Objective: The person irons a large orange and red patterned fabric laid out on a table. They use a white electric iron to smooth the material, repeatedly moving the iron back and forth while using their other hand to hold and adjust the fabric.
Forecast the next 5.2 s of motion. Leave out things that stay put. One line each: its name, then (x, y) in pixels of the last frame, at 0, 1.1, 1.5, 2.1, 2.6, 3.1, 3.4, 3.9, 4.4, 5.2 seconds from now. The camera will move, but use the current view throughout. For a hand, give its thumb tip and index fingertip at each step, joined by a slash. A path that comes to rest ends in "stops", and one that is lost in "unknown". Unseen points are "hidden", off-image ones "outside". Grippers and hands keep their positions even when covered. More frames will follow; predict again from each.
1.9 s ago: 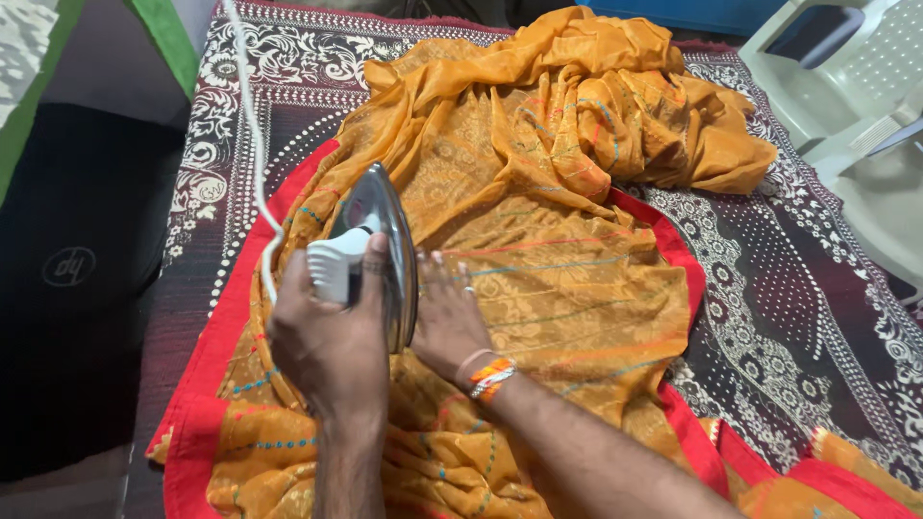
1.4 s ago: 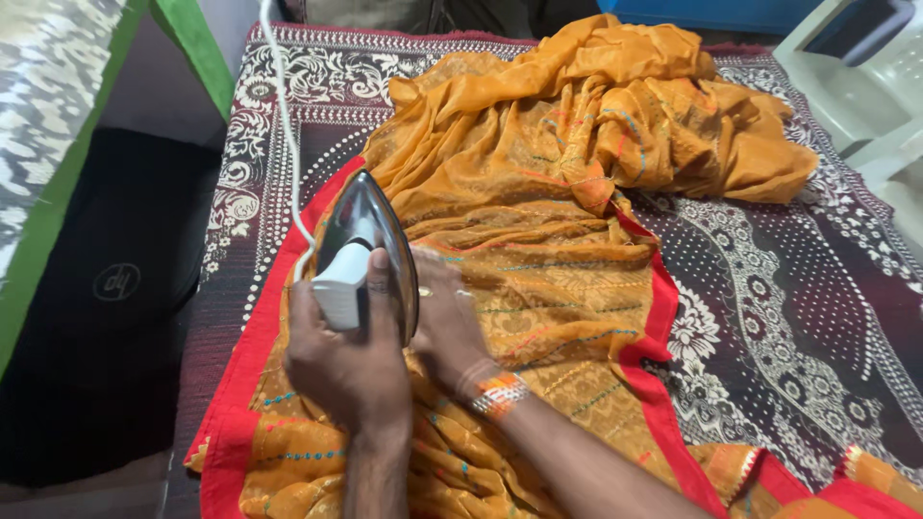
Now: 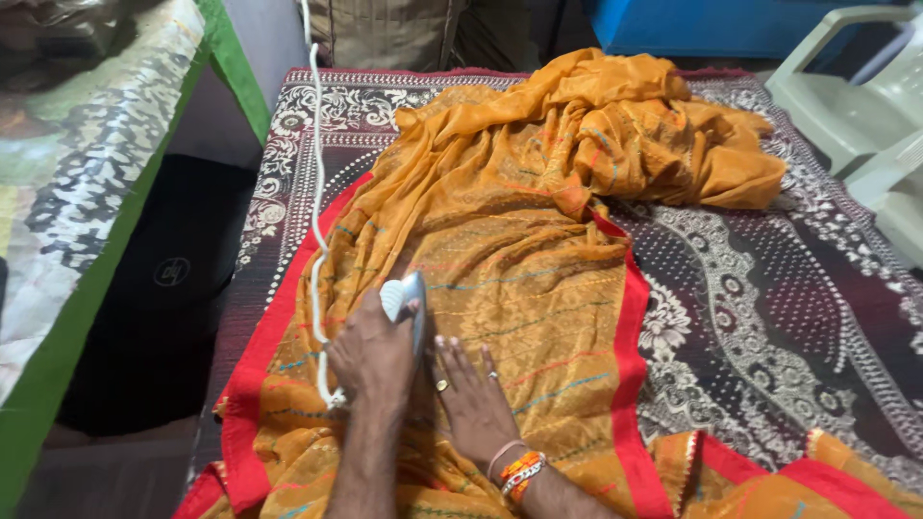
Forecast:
white electric iron: (399, 314) (488, 317) (491, 317) (514, 332) (521, 292) (531, 340) (529, 371) (547, 309) (548, 368) (570, 366)
orange patterned fabric with red border: (483, 288) (484, 275) (487, 269) (479, 264) (482, 260) (481, 264) (470, 260) (482, 262) stops
left hand: (418, 300)/(385, 309) (520, 292)/(494, 293) (512, 299)/(490, 300) (545, 312)/(518, 317) (544, 269)/(524, 275) (561, 317)/(537, 316) (559, 354)/(533, 349) (580, 290)/(557, 287) (578, 355)/(556, 347) (601, 368)/(573, 356)
right hand: (441, 412)/(440, 354) (623, 307)/(654, 287) (639, 284)/(650, 285) (630, 297)/(654, 286) (639, 317)/(653, 309) (634, 349)/(633, 354) (596, 360)/(620, 340) (632, 380)/(640, 379) (619, 331)/(629, 309) (644, 308)/(642, 276)

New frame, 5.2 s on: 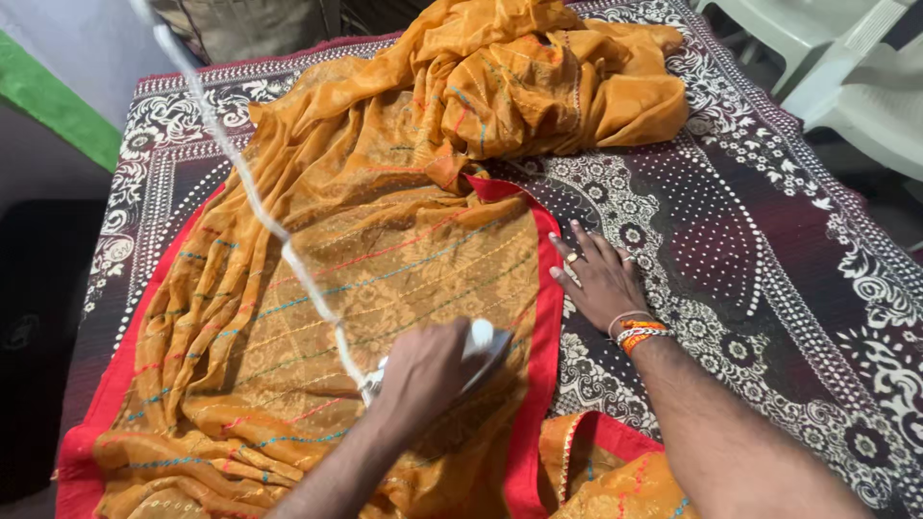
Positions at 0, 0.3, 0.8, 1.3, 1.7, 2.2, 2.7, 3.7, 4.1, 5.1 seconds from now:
white electric iron: (454, 358) (484, 321) (500, 358) (515, 322) (502, 356) (488, 386) (506, 245) (511, 233) (481, 334) (413, 357)
left hand: (487, 355)/(458, 346) (516, 310)/(488, 304) (528, 339)/(502, 330) (555, 307)/(523, 311) (535, 363)/(511, 343) (518, 407)/(497, 379) (533, 225)/(510, 227) (534, 212)/(516, 212) (510, 310)/(485, 307) (435, 345)/(409, 343)
right hand: (555, 273)/(553, 237) (563, 265)/(556, 235) (571, 262)/(555, 232) (585, 263)/(558, 238) (583, 261)/(557, 236) (577, 258)/(559, 240) (555, 263)/(574, 223) (549, 274)/(582, 218) (551, 273)/(576, 216) (476, 282)/(492, 230)

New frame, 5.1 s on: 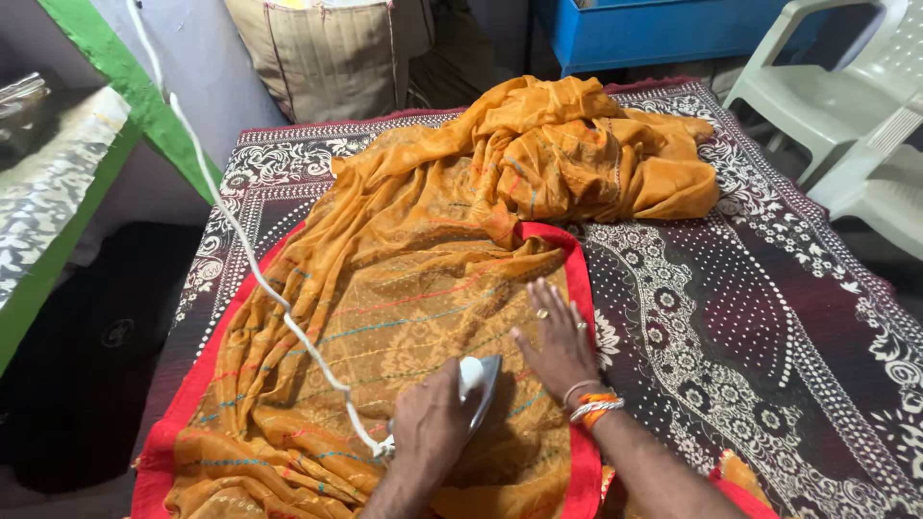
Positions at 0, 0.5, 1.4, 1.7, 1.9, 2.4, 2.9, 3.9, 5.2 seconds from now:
white electric iron: (459, 395) (431, 385) (503, 338) (486, 366) (503, 341) (509, 354) (538, 305) (563, 310) (385, 372)
left hand: (479, 385)/(456, 381) (457, 364)/(428, 357) (529, 314)/(506, 315) (512, 340)/(487, 337) (529, 315)/(504, 316) (535, 331)/(508, 331) (563, 287)/(546, 287) (585, 303)/(574, 300) (402, 360)/(376, 357)
right hand: (517, 332)/(536, 285) (520, 388)/(535, 340) (544, 359)/(579, 320) (534, 368)/(575, 329) (534, 370)/(576, 328) (546, 370)/(578, 328) (548, 377)/(581, 336) (579, 377)/(590, 354) (544, 356)/(570, 327)

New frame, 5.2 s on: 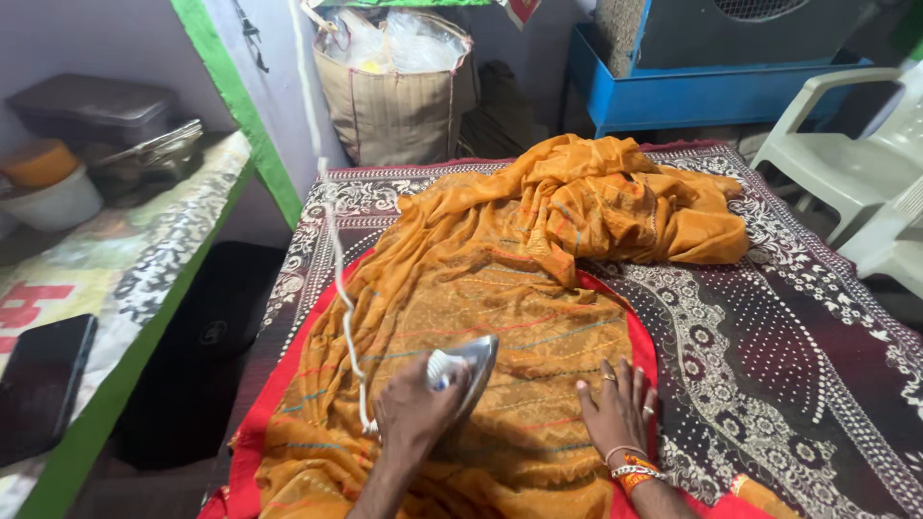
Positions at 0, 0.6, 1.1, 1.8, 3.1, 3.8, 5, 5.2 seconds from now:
white electric iron: (453, 378) (284, 314) (253, 328) (306, 300) stops
orange patterned fabric with red border: (483, 332) (483, 332) (495, 310) (503, 307) (504, 313) (502, 363) (494, 366) (495, 368)
left hand: (464, 371)/(438, 368) (278, 320)/(300, 335) (239, 339)/(271, 354) (294, 302)/(313, 309) (283, 331)/(278, 344) (363, 412)/(315, 402) (378, 444)/(333, 414) (381, 442)/(336, 413)
right hand: (583, 387)/(608, 361) (412, 407)/(406, 361) (393, 386)/(390, 367) (456, 391)/(461, 371) (448, 390)/(451, 369) (567, 458)/(576, 407) (623, 491)/(634, 444) outside/(653, 491)

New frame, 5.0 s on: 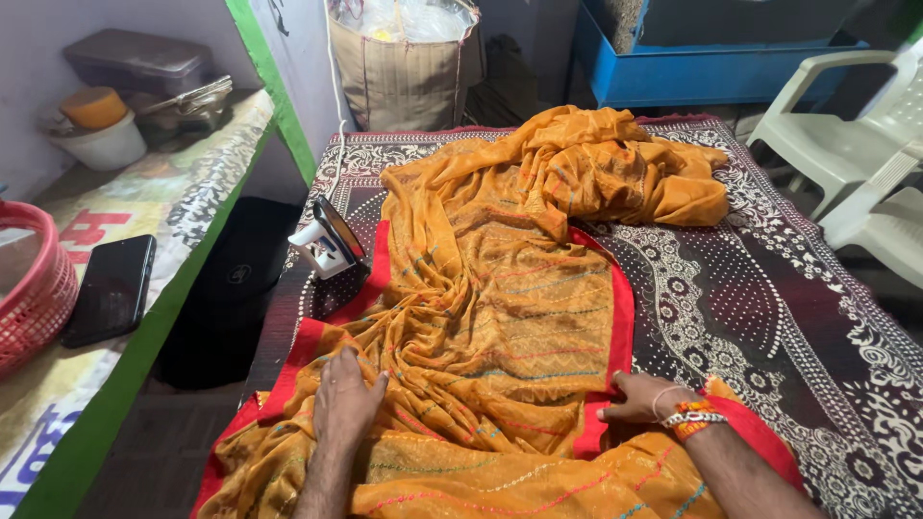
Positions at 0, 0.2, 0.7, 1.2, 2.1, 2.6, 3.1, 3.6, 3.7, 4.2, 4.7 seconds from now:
orange patterned fabric with red border: (490, 310) (492, 309) (492, 313) (493, 308) (499, 321) (502, 331) (494, 342) (504, 339) (502, 337) (493, 327) (502, 318)
left hand: (385, 374)/(346, 347) (388, 372)/(348, 346) (400, 374)/(357, 345) (438, 421)/(403, 362) (446, 379)/(401, 388) (462, 371)/(437, 342) (454, 344)/(412, 311) (428, 286)/(402, 292) (416, 281)/(393, 285) (404, 305)/(396, 313) (396, 336)/(382, 342)
right hand: (601, 420)/(614, 384) (621, 449)/(628, 419) (795, 417)/(789, 390) (557, 398)/(555, 334) (571, 352)/(566, 346) (533, 353)/(532, 320) (500, 341)/(511, 306) (509, 318)/(531, 262) (526, 321)/(546, 269) (506, 342)/(525, 293) (510, 366)/(531, 323)

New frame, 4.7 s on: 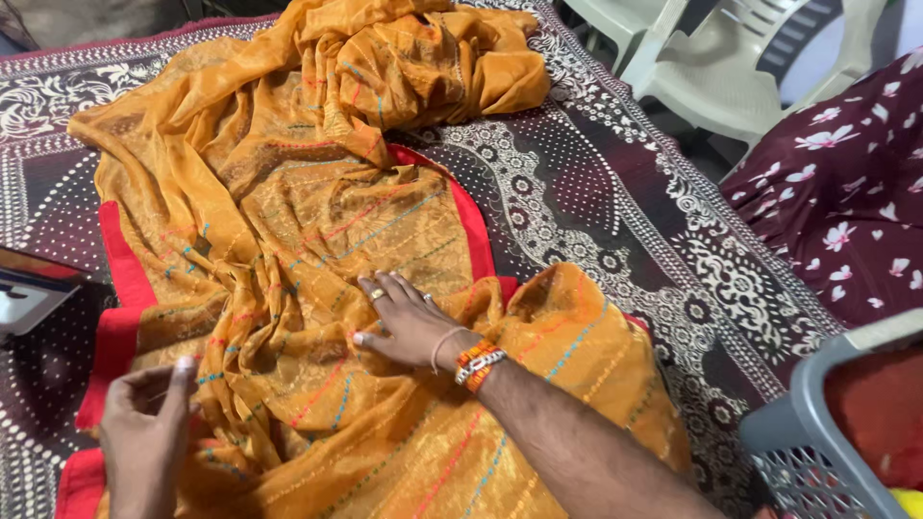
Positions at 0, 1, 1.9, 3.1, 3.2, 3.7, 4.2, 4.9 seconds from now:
white electric iron: (26, 288) (26, 288) (26, 288) (26, 288) (26, 288) (40, 312) outside outside
orange patterned fabric with red border: (332, 281) (330, 280) (334, 249) (347, 237) (347, 237) (325, 223) (297, 217) (297, 217)
left hand: (185, 363)/(170, 375) (228, 354)/(189, 356) (162, 363)/(147, 366) (65, 413)/(23, 404) (128, 401)/(89, 383) (75, 315)/(68, 333) outside outside
right hand: (358, 339)/(368, 276) (406, 285)/(415, 251) (475, 249)/(486, 250) (420, 254)/(416, 226) (397, 283)/(386, 253) (236, 328)/(228, 303) (146, 405)/(132, 350) (146, 404)/(130, 348)

